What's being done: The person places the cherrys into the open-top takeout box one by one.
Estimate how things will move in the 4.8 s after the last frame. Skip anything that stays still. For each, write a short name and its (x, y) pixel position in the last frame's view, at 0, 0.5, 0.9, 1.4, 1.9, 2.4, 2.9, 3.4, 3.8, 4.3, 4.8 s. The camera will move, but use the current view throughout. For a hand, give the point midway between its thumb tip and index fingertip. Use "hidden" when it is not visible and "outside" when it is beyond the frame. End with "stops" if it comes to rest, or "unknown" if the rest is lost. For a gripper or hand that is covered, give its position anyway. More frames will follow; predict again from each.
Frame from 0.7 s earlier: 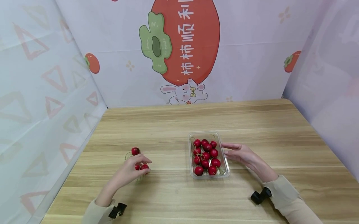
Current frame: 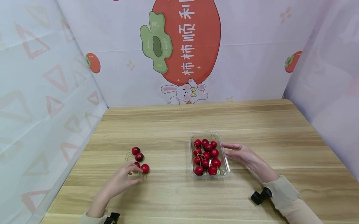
pair of red cherries: (141, 167) (141, 167) (141, 167) (140, 168) (141, 168) (142, 168) (143, 166) (145, 165) (149, 163) (156, 157) (164, 152)
left hand: (142, 178) (141, 182) (141, 183) (141, 183) (140, 183) (140, 183) (141, 179) (142, 172) (145, 167) (152, 162) (160, 156)

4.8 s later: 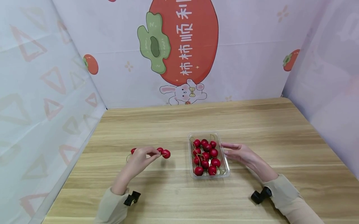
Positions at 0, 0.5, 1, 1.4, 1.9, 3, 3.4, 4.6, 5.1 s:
pair of red cherries: (163, 153) (174, 148) (185, 147) (192, 147) (199, 149) (206, 154) stops
left hand: (160, 157) (171, 153) (182, 152) (189, 152) (196, 154) (204, 160) (204, 161) (195, 157) (185, 155)

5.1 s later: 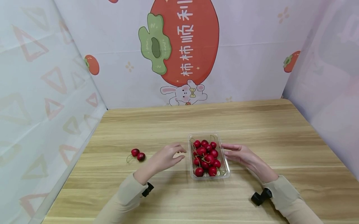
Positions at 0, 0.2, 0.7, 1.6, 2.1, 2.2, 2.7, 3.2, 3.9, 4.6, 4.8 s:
left hand: (185, 156) (181, 156) (166, 157) (147, 160) (139, 161) (138, 161) (134, 161) (131, 161) stops

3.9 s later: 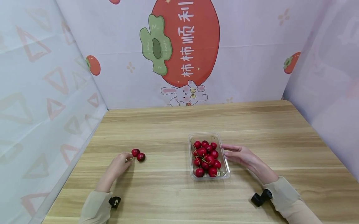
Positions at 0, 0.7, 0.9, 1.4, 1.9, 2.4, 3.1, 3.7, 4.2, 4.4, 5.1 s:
pair of dark red cherries: (139, 155) (138, 155) (138, 155) (138, 155) (141, 152) (148, 149) (161, 144) (174, 141) (185, 140) (189, 140) (204, 143)
left hand: (131, 161) (130, 162) (129, 162) (129, 160) (132, 156) (139, 152) (152, 147) (166, 143) (176, 141) (181, 141) (197, 143)

